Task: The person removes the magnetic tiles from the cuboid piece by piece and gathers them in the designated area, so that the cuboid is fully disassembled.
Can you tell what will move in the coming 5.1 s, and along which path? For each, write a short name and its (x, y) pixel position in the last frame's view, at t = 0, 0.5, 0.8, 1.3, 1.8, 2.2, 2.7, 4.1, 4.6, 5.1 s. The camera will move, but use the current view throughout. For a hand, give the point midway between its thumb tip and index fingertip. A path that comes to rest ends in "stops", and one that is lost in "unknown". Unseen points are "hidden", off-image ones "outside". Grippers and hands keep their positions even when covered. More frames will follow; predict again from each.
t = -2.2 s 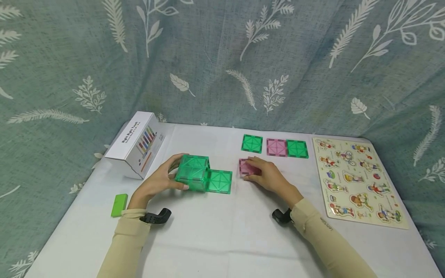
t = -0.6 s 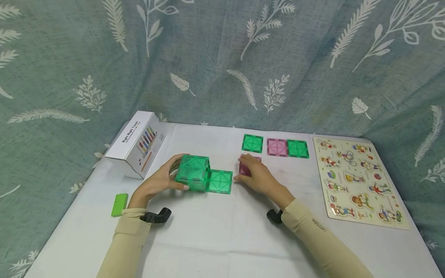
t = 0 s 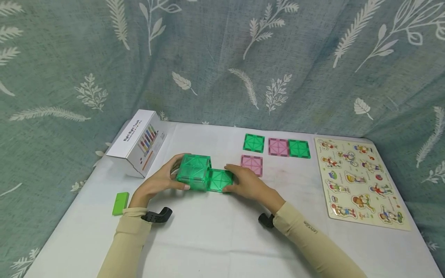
green square magnetic tile: (221, 181) (221, 181) (221, 180) (221, 181) (221, 181) (221, 180) (222, 182) (278, 170) stops
right hand: (216, 178) (213, 181) (213, 181) (212, 179) (213, 179) (213, 181) (213, 182) (270, 170) stops

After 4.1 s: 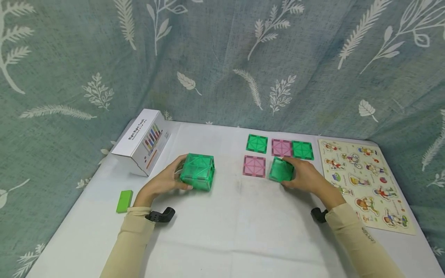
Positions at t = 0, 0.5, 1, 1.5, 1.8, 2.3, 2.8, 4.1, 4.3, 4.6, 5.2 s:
green square magnetic tile: (197, 167) (197, 167) (197, 167) (197, 167) (197, 167) (199, 170) (204, 171) (207, 175) (209, 172) stops
green square magnetic tile: (196, 185) (196, 184) (196, 184) (196, 184) (197, 185) (199, 188) (208, 188) (218, 191) stops
right hand: (273, 170) (273, 171) (272, 172) (272, 172) (272, 172) (251, 167) (218, 169) (201, 169) (202, 167) stops

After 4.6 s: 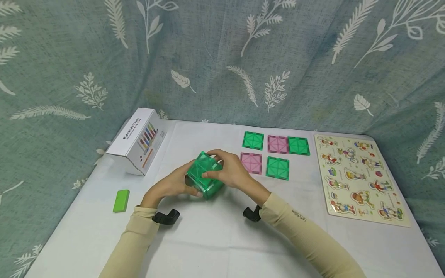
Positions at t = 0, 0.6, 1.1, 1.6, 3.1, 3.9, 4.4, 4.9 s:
green square magnetic tile: (204, 170) (204, 170) (204, 171) (203, 168) (270, 167) (306, 164) (305, 169) (302, 171)
right hand: (196, 164) (195, 162) (196, 163) (197, 163) (263, 165) (296, 164) (299, 169) (297, 173)

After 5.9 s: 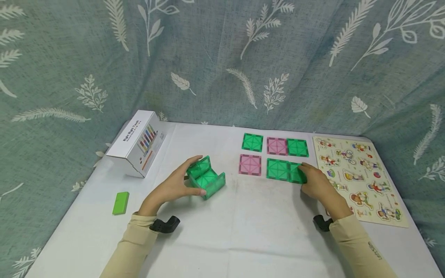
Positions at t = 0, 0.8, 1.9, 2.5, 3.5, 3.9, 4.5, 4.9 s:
green square magnetic tile: (215, 186) (213, 186) (225, 189) (226, 189) (233, 189) (236, 190) (237, 192) (247, 188)
green square magnetic tile: (196, 185) (194, 184) (208, 201) (211, 203) (211, 203) (211, 202) (209, 200) (205, 196)
green square magnetic tile: (200, 167) (199, 166) (199, 183) (200, 186) (200, 186) (200, 185) (198, 183) (193, 181)
green square magnetic tile: (207, 180) (206, 179) (212, 191) (214, 192) (214, 192) (213, 191) (212, 189) (207, 185)
left hand: (196, 173) (194, 173) (196, 185) (198, 189) (198, 189) (198, 188) (195, 185) (191, 182)
right hand: (292, 175) (261, 174) (217, 178) (213, 178) (222, 183) (224, 187) (228, 187) (241, 178)

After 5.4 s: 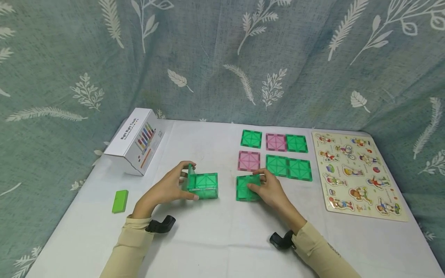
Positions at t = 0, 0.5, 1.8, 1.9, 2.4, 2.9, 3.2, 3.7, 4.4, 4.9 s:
green square magnetic tile: (204, 194) (203, 194) (203, 199) (203, 198) (205, 197) (205, 197) (206, 197) (206, 196) (212, 192) (219, 190)
green square magnetic tile: (191, 178) (191, 178) (190, 182) (191, 183) (191, 183) (191, 183) (191, 184) (190, 184) (193, 185) (199, 190)
left hand: (189, 180) (188, 180) (186, 185) (186, 185) (187, 185) (187, 185) (187, 185) (187, 185) (189, 188) (194, 189)
right hand: (242, 178) (240, 183) (239, 179) (239, 180) (239, 180) (240, 181) (240, 181) (240, 180) (237, 171) (218, 169)

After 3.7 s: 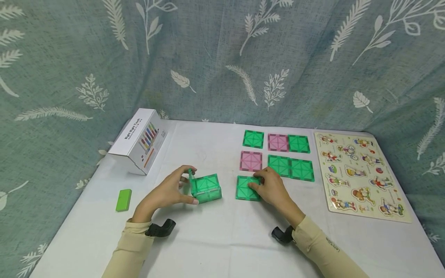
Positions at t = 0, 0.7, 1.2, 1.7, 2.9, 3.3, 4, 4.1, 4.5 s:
green square magnetic tile: (208, 195) (214, 192) (221, 190) (225, 185) (224, 185) (226, 185) (229, 186) stops
green square magnetic tile: (193, 183) (195, 185) (201, 190) (206, 194) stops
left hand: (189, 185) (191, 187) (196, 189) (201, 193) stops
right hand: (242, 180) (239, 171) (220, 169) (213, 173) (209, 173) (213, 173) (219, 174) stops

